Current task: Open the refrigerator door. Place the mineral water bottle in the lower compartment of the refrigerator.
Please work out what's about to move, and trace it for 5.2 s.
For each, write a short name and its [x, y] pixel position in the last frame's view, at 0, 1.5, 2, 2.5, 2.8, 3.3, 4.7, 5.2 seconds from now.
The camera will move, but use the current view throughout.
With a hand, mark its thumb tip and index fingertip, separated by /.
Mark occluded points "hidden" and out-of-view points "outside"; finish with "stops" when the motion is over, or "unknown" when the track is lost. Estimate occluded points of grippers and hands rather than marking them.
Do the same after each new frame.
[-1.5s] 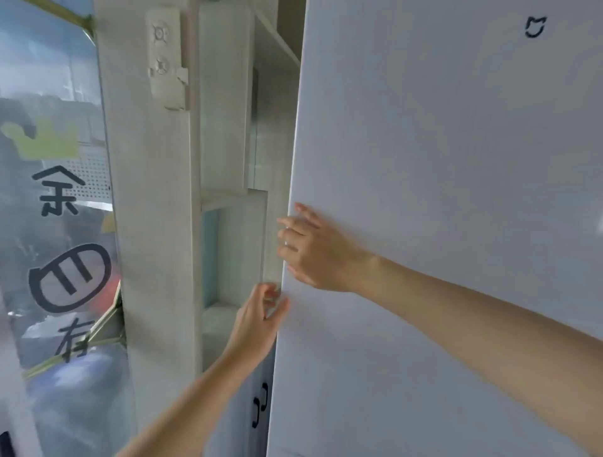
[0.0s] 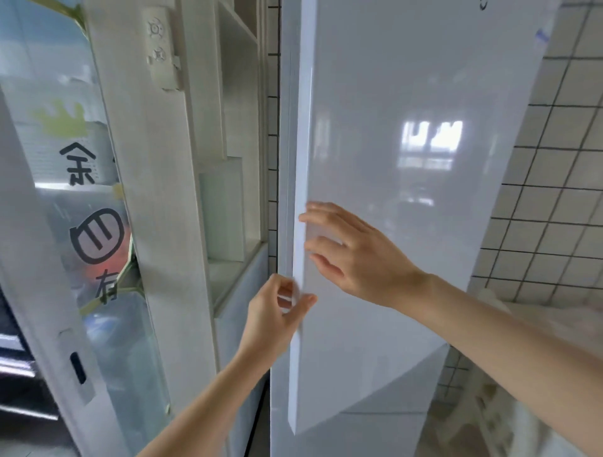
white refrigerator door: [396, 198] outside outside outside outside outside stops
left hand: [313, 295]/[298, 296] outside outside outside outside outside outside outside
right hand: [315, 245]/[315, 244] outside outside outside outside outside outside outside

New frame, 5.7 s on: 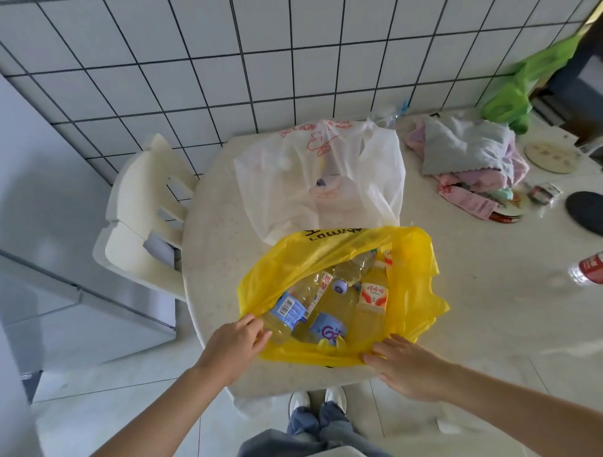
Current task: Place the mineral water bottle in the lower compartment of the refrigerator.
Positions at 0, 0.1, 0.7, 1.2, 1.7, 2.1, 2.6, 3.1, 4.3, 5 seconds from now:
blue-capped Ganten water bottle: [292, 306] [292, 306] [292, 306] [292, 306] [292, 306] [292, 306] [300, 297] [300, 289] outside outside
blue-capped Ganten water bottle: [354, 269] [354, 269] [354, 269] [354, 269] [354, 269] [353, 266] [351, 267] [351, 262] outside outside
left hand: [273, 326]/[256, 338] [268, 321]/[255, 329] [279, 294]/[279, 276] [272, 262]/[270, 240] [269, 260]/[262, 243] [296, 262]/[290, 245] [318, 302]/[290, 264] [316, 301]/[287, 269] outside outside
right hand: [376, 373]/[362, 355] [388, 375]/[371, 360] [383, 302]/[381, 291] [381, 240]/[372, 224] [381, 238]/[372, 229] [365, 264]/[346, 249] [358, 261]/[339, 250] [353, 268]/[339, 245] outside outside

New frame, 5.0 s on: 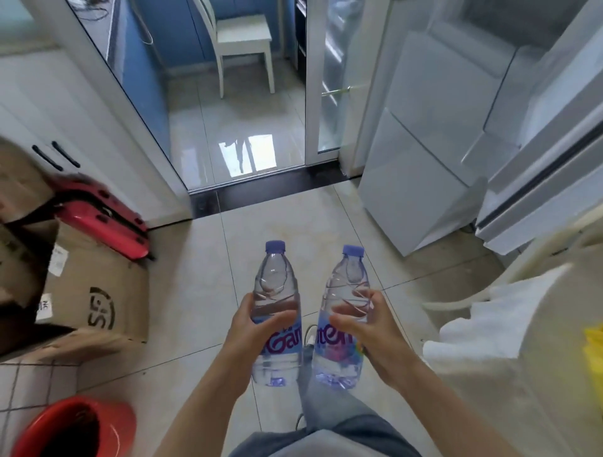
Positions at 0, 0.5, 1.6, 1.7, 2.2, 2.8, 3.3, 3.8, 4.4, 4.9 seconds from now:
blue-capped Ganten water bottle: [276, 316] [283, 183] outside outside outside outside outside outside outside outside
blue-capped Ganten water bottle: [343, 318] [332, 187] [416, 24] [438, 8] outside outside outside outside outside outside
left hand: [296, 317]/[277, 296] [298, 178]/[282, 174] [386, 5]/[387, 10] outside outside outside outside outside outside outside
right hand: [330, 319]/[349, 293] [317, 183]/[335, 174] [405, 12]/[430, 22] outside/[453, 8] outside outside outside outside outside outside

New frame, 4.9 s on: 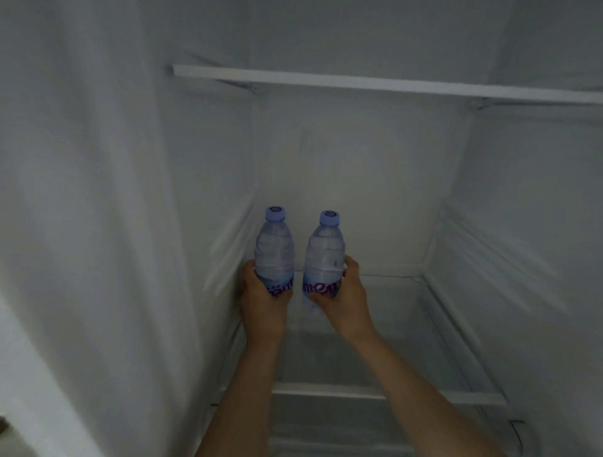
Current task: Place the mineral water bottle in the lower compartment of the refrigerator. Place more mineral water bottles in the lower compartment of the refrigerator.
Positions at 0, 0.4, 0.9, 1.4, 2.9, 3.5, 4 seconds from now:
blue-capped Ganten water bottle: [274, 258] [275, 239] [276, 237] [274, 237] hidden hidden hidden
blue-capped Ganten water bottle: [324, 262] [310, 243] [310, 240] [309, 239] hidden hidden hidden
left hand: [291, 291]/[262, 266] [289, 266]/[263, 243] [291, 269]/[261, 242] [286, 298]/[283, 276] unknown
right hand: [307, 292]/[332, 258] [296, 265]/[312, 249] [296, 264]/[315, 240] [321, 288]/[329, 267] unknown

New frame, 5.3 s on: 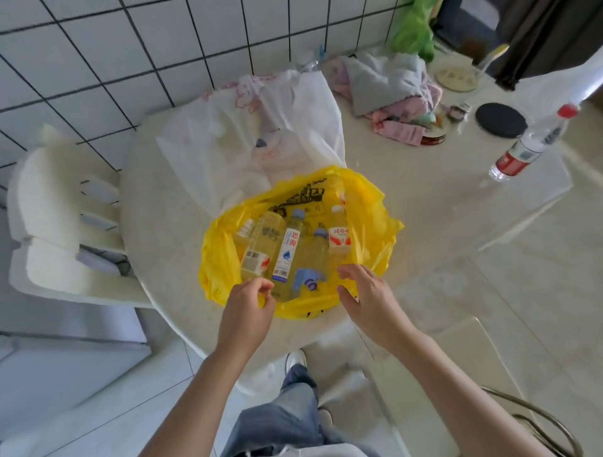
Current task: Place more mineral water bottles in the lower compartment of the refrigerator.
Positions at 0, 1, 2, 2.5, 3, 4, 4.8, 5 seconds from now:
white-capped water bottle with red label: [261, 250] [262, 250] [271, 214] [256, 214] [262, 216] [235, 197] [252, 408] outside
white-capped water bottle with red label: [339, 237] [338, 241] [335, 241] [334, 215] [334, 207] [325, 176] [331, 359] [326, 438]
left hand: [269, 292]/[272, 284] [252, 274]/[239, 253] [277, 224]/[257, 200] [259, 206]/[243, 194] [283, 215]/[256, 193] [255, 193]/[223, 176] [282, 397]/[238, 389] outside
right hand: [338, 285]/[338, 270] [333, 215]/[341, 207] [322, 208]/[324, 202] [323, 174]/[324, 167] [320, 216]/[330, 183] [303, 189]/[328, 146] [316, 405]/[311, 333] outside/[299, 421]

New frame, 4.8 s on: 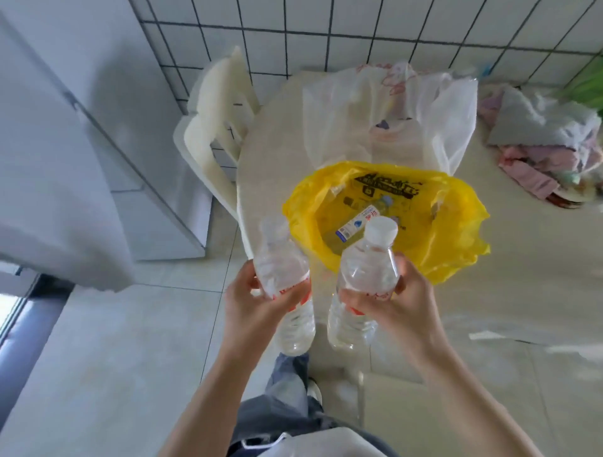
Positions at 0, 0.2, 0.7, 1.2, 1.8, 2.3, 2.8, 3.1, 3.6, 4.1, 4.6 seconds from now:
white-capped water bottle with red label: [285, 287] [252, 352] outside outside outside outside outside outside outside outside outside
white-capped water bottle with red label: [364, 285] [327, 340] [109, 452] outside outside outside outside outside outside outside outside
left hand: [313, 288]/[285, 265] [280, 352]/[250, 330] outside outside outside outside outside outside outside outside outside
right hand: [339, 299]/[360, 257] [300, 363]/[319, 307] outside/[99, 413] outside outside outside outside outside outside outside outside

